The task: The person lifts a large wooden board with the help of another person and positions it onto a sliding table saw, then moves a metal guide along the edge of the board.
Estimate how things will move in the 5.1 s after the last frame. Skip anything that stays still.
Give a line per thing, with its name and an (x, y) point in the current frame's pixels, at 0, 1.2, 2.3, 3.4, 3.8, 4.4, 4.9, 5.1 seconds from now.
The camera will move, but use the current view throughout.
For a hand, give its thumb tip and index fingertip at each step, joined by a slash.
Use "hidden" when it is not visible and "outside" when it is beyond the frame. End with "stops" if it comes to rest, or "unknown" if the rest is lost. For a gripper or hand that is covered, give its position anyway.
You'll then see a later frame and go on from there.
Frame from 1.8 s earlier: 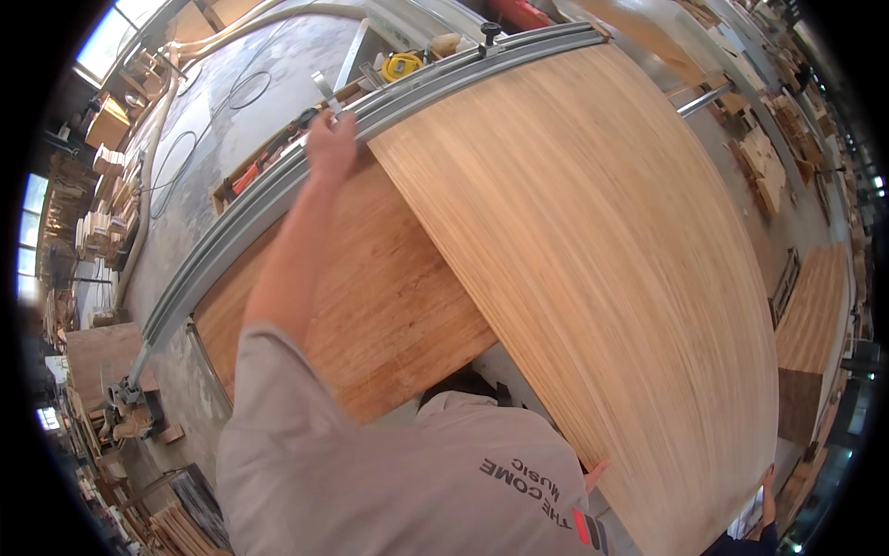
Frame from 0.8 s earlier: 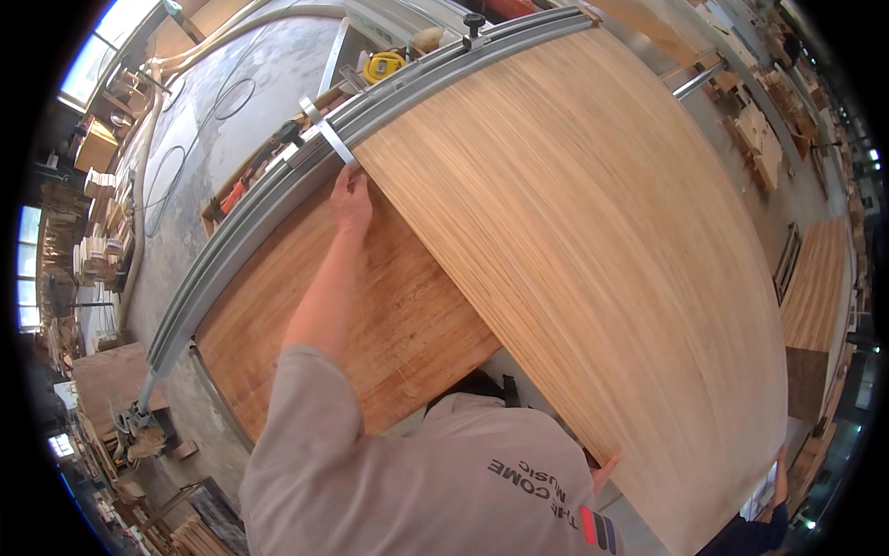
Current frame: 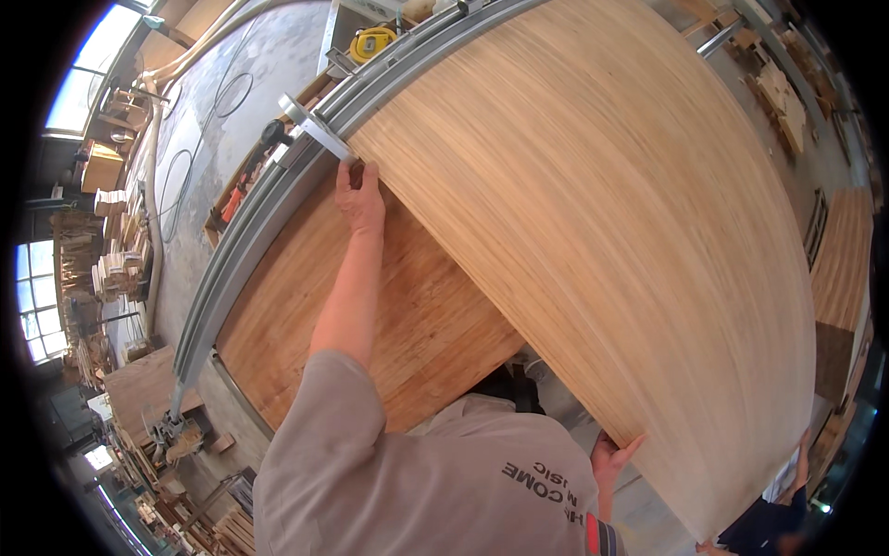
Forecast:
large light wooden board: (622, 229) (610, 224) (606, 223) (595, 219) (601, 223) (609, 232) stops
left hand: (373, 163)/(358, 156) (373, 165)/(350, 155) (375, 166)/(353, 155) (372, 168)/(354, 156) (371, 167)/(352, 155) (327, 188)/(328, 171) (353, 167)/(347, 158) (354, 167)/(350, 160)

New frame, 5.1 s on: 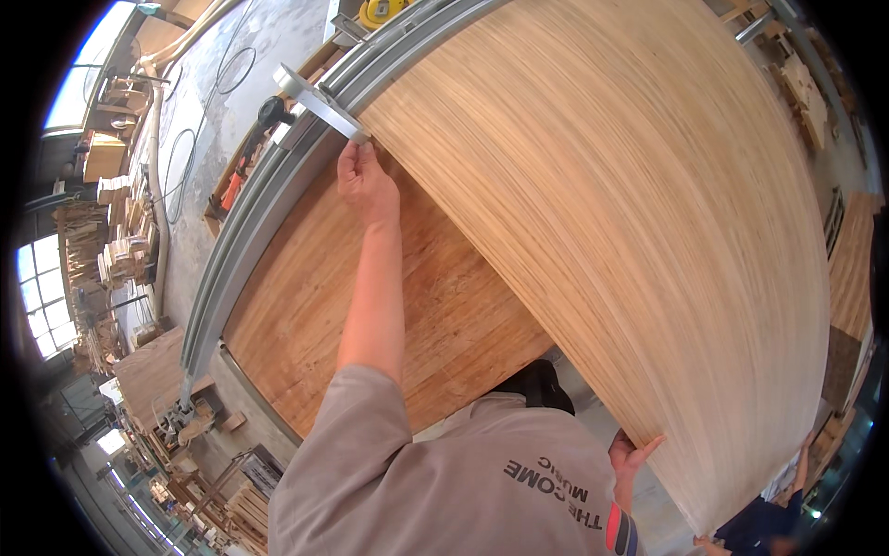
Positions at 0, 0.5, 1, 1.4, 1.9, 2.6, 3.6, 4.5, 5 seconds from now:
large light wooden board: (636, 222) (637, 220) (697, 254) (729, 318) (738, 326) (723, 298) (741, 356) (742, 409) (743, 413)
silver metal flip stop: (321, 103) (320, 98) (282, 147) stops
sliding saw table with metal fence: (347, 285) (347, 285) (347, 285) (364, 230) (357, 261) (332, 363) (348, 423) stops
left hand: (366, 144)/(361, 136) (367, 143)/(357, 138) (530, 316)/(494, 282) (523, 313)/(469, 273) (541, 310)/(473, 269) (536, 344)/(499, 318) (540, 452)/(525, 451) (573, 507)/(561, 504) (584, 518)/(574, 515)
right hand: (667, 437)/(655, 415) (669, 436)/(657, 414) (649, 438)/(637, 419) (664, 471)/(658, 457) (666, 466)/(656, 454) (670, 461)/(654, 449) (669, 511)/(690, 505) (665, 523)/(681, 514) (650, 525)/(654, 517)

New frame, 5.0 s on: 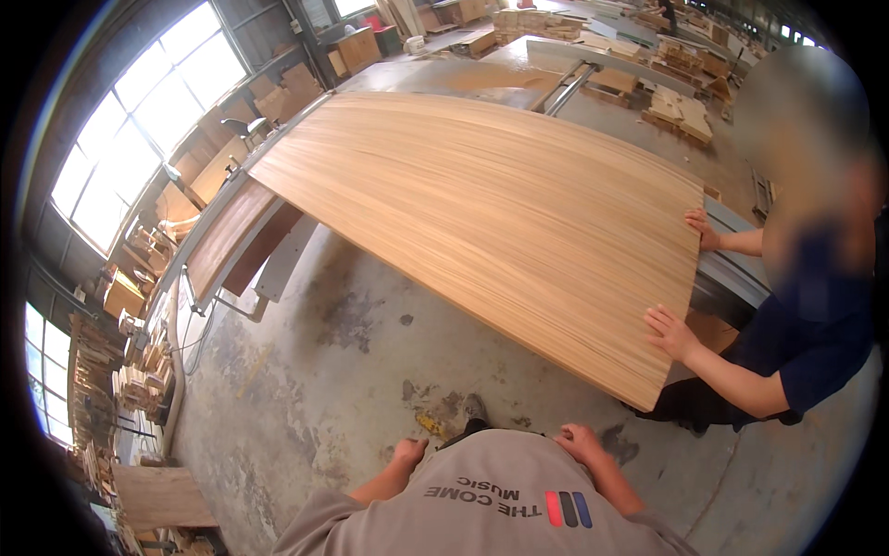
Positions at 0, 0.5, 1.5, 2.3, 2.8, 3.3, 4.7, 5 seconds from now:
left hand: (427, 441)/(420, 447) (478, 458)/(468, 462) (537, 497)/(524, 503) (519, 488)/(509, 496) (482, 466)/(475, 474) (443, 439)/(438, 448) (346, 358)/(342, 367) (332, 343)/(328, 353)
right hand: (555, 440)/(562, 431) (620, 489)/(622, 492) (665, 493)/(663, 497) (652, 487)/(651, 491) (622, 472)/(622, 476) (587, 454)/(587, 458) (453, 380)/(456, 387) (434, 368)/(441, 375)

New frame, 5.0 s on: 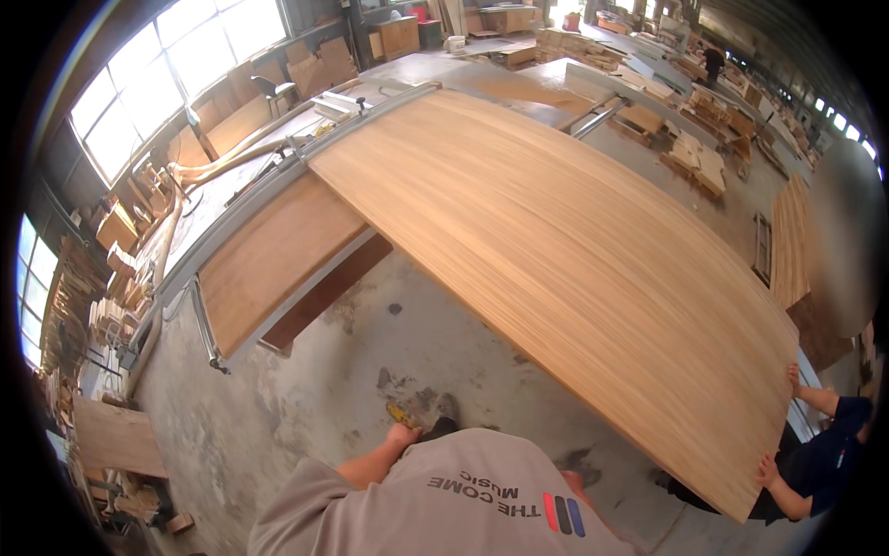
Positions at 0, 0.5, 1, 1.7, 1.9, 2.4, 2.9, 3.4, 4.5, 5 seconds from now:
large light wooden board: (576, 257) (576, 257) (527, 239) (436, 210) (450, 224) (446, 221) (426, 208) (439, 218) (427, 209) (438, 204)
left hand: (422, 429)/(409, 435) (395, 386)/(389, 391) (360, 275)/(359, 276) (308, 177)/(307, 183) (295, 183)/(292, 189) (291, 181)/(290, 186) (297, 176)/(296, 178) (304, 180)/(298, 183) (300, 171)/(300, 173) (319, 206)/(319, 207)
right hand: (553, 473)/(555, 477) (502, 397)/(505, 394) (447, 266)/(457, 273) (382, 195)/(387, 185) (380, 196)/(388, 186) (381, 196)/(387, 186) (383, 196)/(390, 187) (380, 196)/(389, 187) (381, 199)/(387, 189) (382, 204)/(385, 192)

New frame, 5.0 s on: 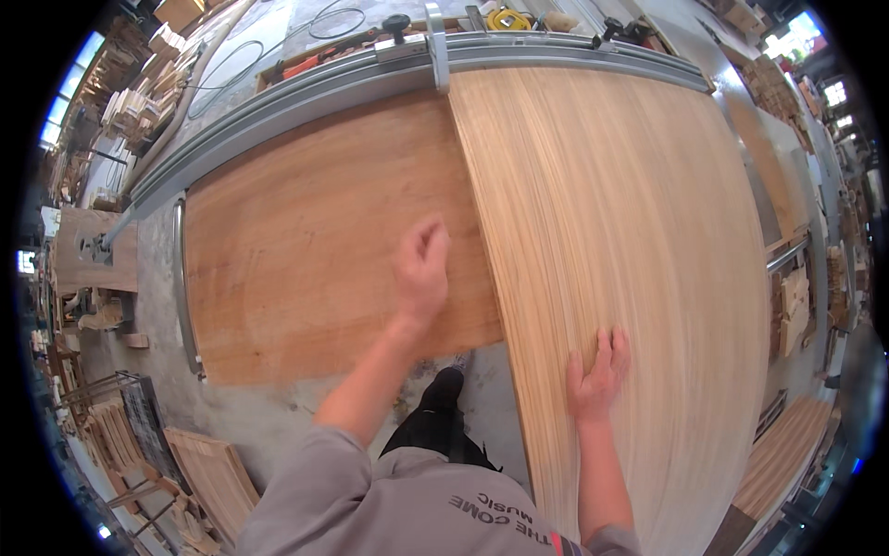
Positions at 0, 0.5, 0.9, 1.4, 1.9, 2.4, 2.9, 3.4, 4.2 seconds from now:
large light wooden board: (632, 299) (659, 428) (647, 506) (637, 547) stops
sliding saw table with metal fence: (333, 243) (319, 265) (298, 437) (283, 524) stops
left hand: (438, 236)/(437, 226) (425, 462)/(422, 449) (348, 506)/(345, 508) (397, 528)/(394, 519) (367, 532)/(361, 527) (378, 538)/(383, 533) outside outside outside
right hand: (580, 355)/(604, 331) (530, 523)/(561, 513) outside outside outside outside outside outside outside

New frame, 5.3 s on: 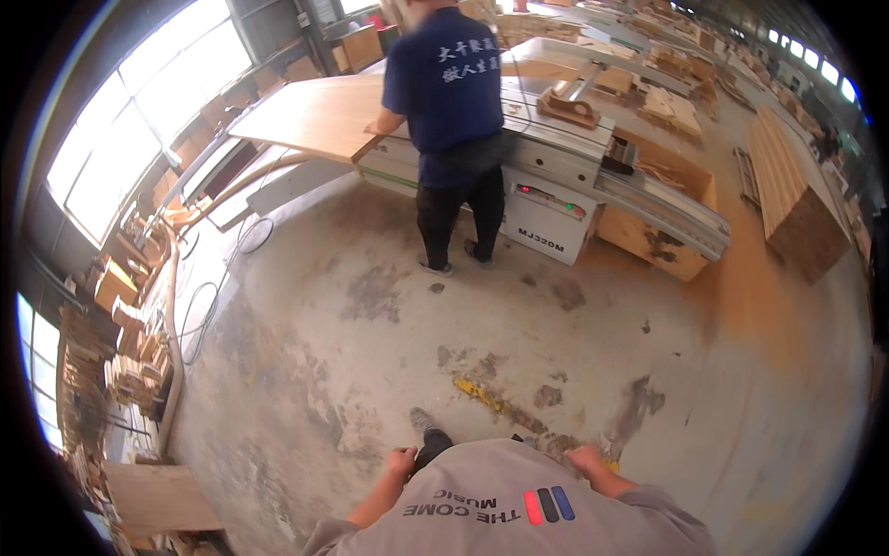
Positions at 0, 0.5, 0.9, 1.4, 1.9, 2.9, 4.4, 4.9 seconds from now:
left hand: (417, 446)/(413, 449) (344, 431)/(347, 435) (319, 437)/(321, 442) (293, 392)/(293, 396) (249, 333)/(249, 334) (239, 260)/(238, 266) (264, 141)/(263, 147) (264, 142)/(263, 148)
right hand: (566, 452)/(573, 459) (477, 386)/(487, 390) (386, 334)/(398, 334) (317, 275)/(329, 275) (319, 262)/(331, 264) (281, 171)/(288, 180) (291, 150)/(292, 157) (287, 150)/(289, 158)

